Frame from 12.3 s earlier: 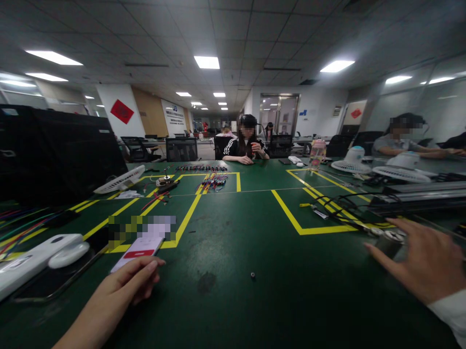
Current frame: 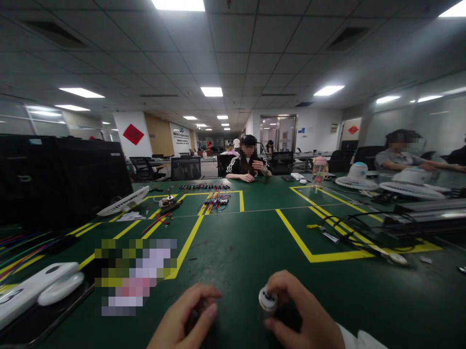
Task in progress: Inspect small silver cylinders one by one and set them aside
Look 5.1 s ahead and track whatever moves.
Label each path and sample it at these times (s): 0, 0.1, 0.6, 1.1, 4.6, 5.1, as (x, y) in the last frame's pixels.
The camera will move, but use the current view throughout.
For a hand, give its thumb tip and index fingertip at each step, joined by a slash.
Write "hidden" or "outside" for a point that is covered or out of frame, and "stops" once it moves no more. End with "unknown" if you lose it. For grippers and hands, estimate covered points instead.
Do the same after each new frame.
small silver cylinder: (267, 304) (266, 307) (266, 308) (266, 309) hidden (277, 306)
tiny metal gear: hidden (266, 297) (263, 289) (255, 319) hidden hidden
left hand: (216, 303)/(222, 297) (245, 311)/(252, 300) (262, 287)/(264, 292) (252, 326)/(259, 317) (169, 304)/(171, 309) (168, 304)/(171, 311)
right hand: (281, 324)/(269, 295) (276, 325)/(265, 290) (276, 337)/(262, 299) (278, 337)/(262, 289) unknown

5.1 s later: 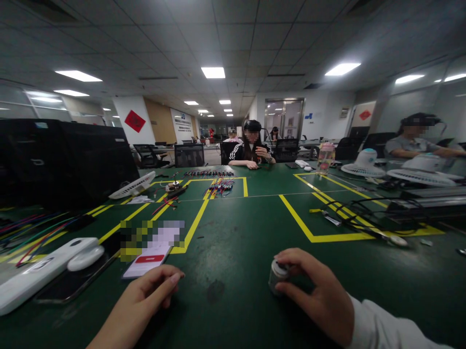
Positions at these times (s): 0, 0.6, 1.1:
left hand: (180, 273)/(183, 279) (272, 276)/(279, 272) (264, 258)/(265, 264)
right hand: (283, 284)/(278, 264) (269, 292)/(270, 262) (279, 295)/(271, 269)

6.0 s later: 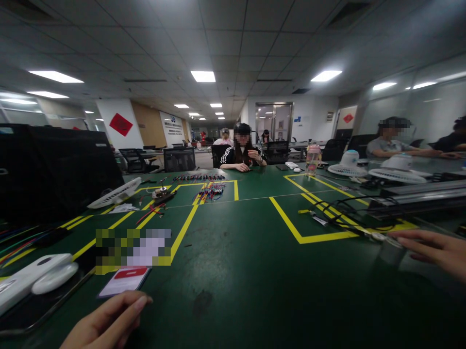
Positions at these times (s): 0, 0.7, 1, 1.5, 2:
small silver cylinder: (392, 251) (261, 276) (252, 279) (257, 282) (264, 279)
tiny metal gear: hidden hidden (251, 270) (257, 268) (250, 289)
right hand: (400, 234)/(394, 235) (269, 290)/(262, 267) (254, 302)/(251, 259) (260, 302)/(253, 275) (273, 301)/(261, 274)

